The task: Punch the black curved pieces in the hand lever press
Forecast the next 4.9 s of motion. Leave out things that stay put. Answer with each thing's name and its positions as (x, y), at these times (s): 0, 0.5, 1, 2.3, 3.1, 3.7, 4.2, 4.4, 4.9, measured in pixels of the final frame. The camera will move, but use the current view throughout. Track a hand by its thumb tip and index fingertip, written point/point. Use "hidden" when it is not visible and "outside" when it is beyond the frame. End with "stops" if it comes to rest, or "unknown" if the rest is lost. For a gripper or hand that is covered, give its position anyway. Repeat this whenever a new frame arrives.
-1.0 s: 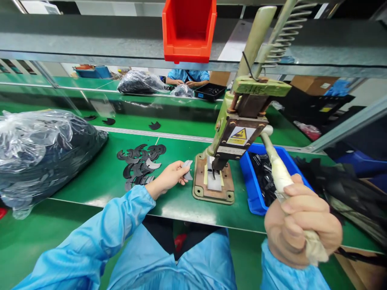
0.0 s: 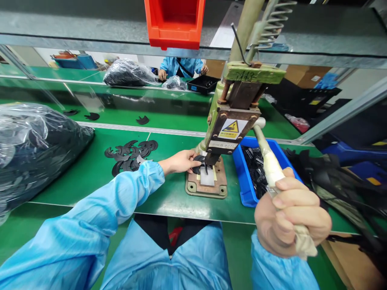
tape-wrapped press lever: (272, 168) (272, 169) (378, 166) (358, 110) stops
gray-black curved piece: (198, 163) (197, 164) (198, 169) (185, 211) (178, 209) (172, 122) stops
black curved piece with clip: (206, 168) (206, 168) (206, 168) (205, 209) (191, 213) (173, 122) stops
left hand: (204, 165)/(197, 163) (205, 167)/(199, 164) (197, 170)/(198, 169) (210, 209)/(202, 207) (190, 205)/(187, 206) (184, 128)/(180, 130) (170, 180)/(172, 173) (164, 194)/(168, 189) (169, 198)/(171, 195)
right hand: (277, 215)/(279, 221) (280, 214)/(280, 220) (337, 195)/(349, 164) (201, 208)/(201, 207) (194, 212)/(190, 208) (267, 199)/(263, 193) (257, 180)/(258, 181) (258, 183)/(259, 184) (279, 176)/(282, 177)

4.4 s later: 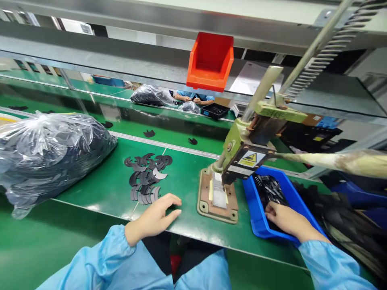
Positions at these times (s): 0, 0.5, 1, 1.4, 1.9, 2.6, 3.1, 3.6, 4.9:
tape-wrapped press lever: (342, 162) (342, 162) (342, 162) (342, 162) (342, 162) (308, 201) (285, 200) stops
small black plastic clip: hidden (296, 214) (211, 231) (202, 234) (211, 217) (219, 190) stops
black curved piece: hidden hidden hidden hidden hidden hidden hidden (158, 166) (180, 177)
left hand: (179, 212)/(182, 207) (183, 217)/(185, 213) (203, 235)/(210, 230) (198, 235)/(204, 230) (200, 217)/(206, 216) (211, 190)/(217, 192) (173, 171)/(177, 168) (153, 173)/(157, 171) (179, 177)/(183, 175)
right hand: (267, 215)/(268, 216) (291, 210)/(293, 211) (218, 226)/(216, 236) (211, 229)/(210, 243) (227, 219)/(227, 232) (330, 226)/(330, 236) (294, 234)/(298, 250) (293, 237)/(296, 246) (291, 237)/(295, 243)

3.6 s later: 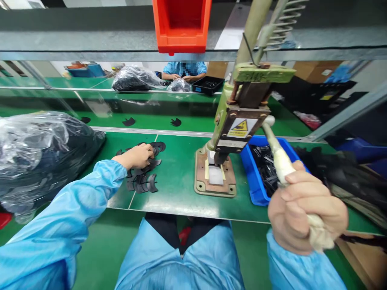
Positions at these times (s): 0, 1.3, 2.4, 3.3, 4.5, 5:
black curved piece: (151, 153) (175, 160) (205, 159) (208, 165) (215, 167) (215, 167)
left hand: (148, 161)/(152, 159) (173, 161)/(177, 158) (209, 160)/(203, 162) (216, 166)/(208, 164) (177, 156)/(173, 156) (148, 190)/(158, 175)
right hand: (289, 203)/(294, 210) (287, 203)/(292, 208) (291, 210)/(292, 213) (293, 213)/(293, 214) (287, 206)/(293, 211) unknown

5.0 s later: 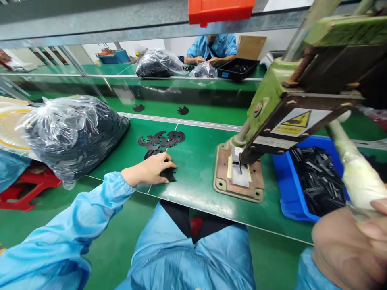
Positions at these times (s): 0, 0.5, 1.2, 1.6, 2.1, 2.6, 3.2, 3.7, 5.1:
tape-wrapped press lever: (374, 186) (364, 183) (373, 189) (373, 188) (372, 186) (378, 184) outside stops
small black plastic clip: (238, 164) (238, 164) (238, 164) (238, 164) (238, 164) (238, 168) (220, 189) (218, 206) (220, 203)
black curved piece: (240, 164) (240, 164) (240, 164) (240, 164) (240, 164) (240, 169) (216, 188) (213, 207) (215, 195)
gray-black curved piece: (169, 174) (190, 172) (217, 160) (228, 161) (226, 162) (228, 163) (207, 185) (206, 202) (211, 199)
left hand: (166, 181)/(175, 167) (188, 174)/(194, 164) (227, 159)/(220, 161) (239, 166)/(233, 162) (239, 166)/(231, 162) (240, 165)/(233, 163) (210, 180)/(203, 184) (209, 194)/(203, 199) (218, 195)/(205, 200)

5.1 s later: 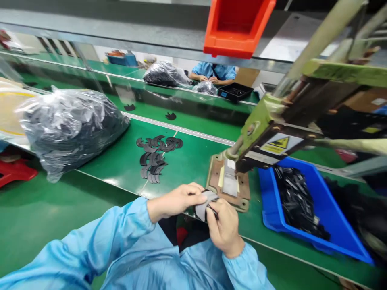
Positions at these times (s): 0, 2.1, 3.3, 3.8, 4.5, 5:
tape-wrapped press lever: (360, 146) (360, 146) (360, 146) outside (335, 197) (341, 197)
small black plastic clip: (212, 209) (205, 125) stops
black curved piece: (209, 201) (205, 126) stops
gray-black curved piece: (204, 205) (204, 126) stops
small black plastic clip: hidden hidden (220, 176) (234, 179) stops
black curved piece: hidden hidden hidden hidden (179, 143) (192, 145)
left hand: (213, 200)/(199, 205) (204, 183)/(203, 179) (215, 178)/(218, 177) (223, 178)/(231, 180) (175, 142)/(179, 136) (191, 146)/(191, 146)
right hand: (211, 212)/(209, 211) (248, 232)/(249, 214) (354, 203)/(384, 183) outside/(385, 249) (332, 241)/(326, 250) (335, 244)/(327, 246)

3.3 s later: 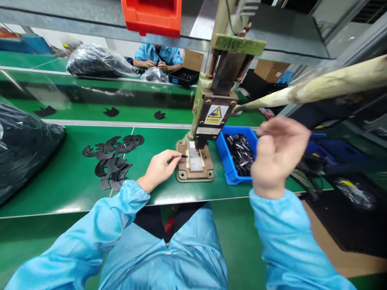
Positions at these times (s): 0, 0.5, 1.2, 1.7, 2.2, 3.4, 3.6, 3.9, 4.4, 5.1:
tape-wrapped press lever: (311, 90) (267, 141) (249, 143) (251, 142) (251, 143) (253, 144) (253, 143) (254, 144) (250, 142) (250, 142)
small black plastic clip: (183, 156) (196, 154) stops
black curved piece: hidden hidden (137, 138) (153, 135) (167, 147) (189, 154) (188, 155) (191, 157) (196, 155) (196, 155)
left hand: (178, 159)/(181, 158) (187, 157)/(194, 157) (132, 137)/(136, 130) (152, 137)/(152, 137) (163, 146)/(165, 146) (194, 154)/(192, 152) (192, 155)/(192, 154) (194, 153)/(191, 153) (141, 134)/(142, 131) (132, 137)/(136, 136)
right hand: (256, 140)/(268, 122) (277, 154)/(272, 162) (252, 171)/(253, 179) (254, 172)/(252, 176) (254, 172)/(253, 175) (251, 174)/(251, 177) (253, 175)/(251, 177) (250, 176)/(252, 177) (248, 172)/(252, 174) (249, 171)/(253, 178)

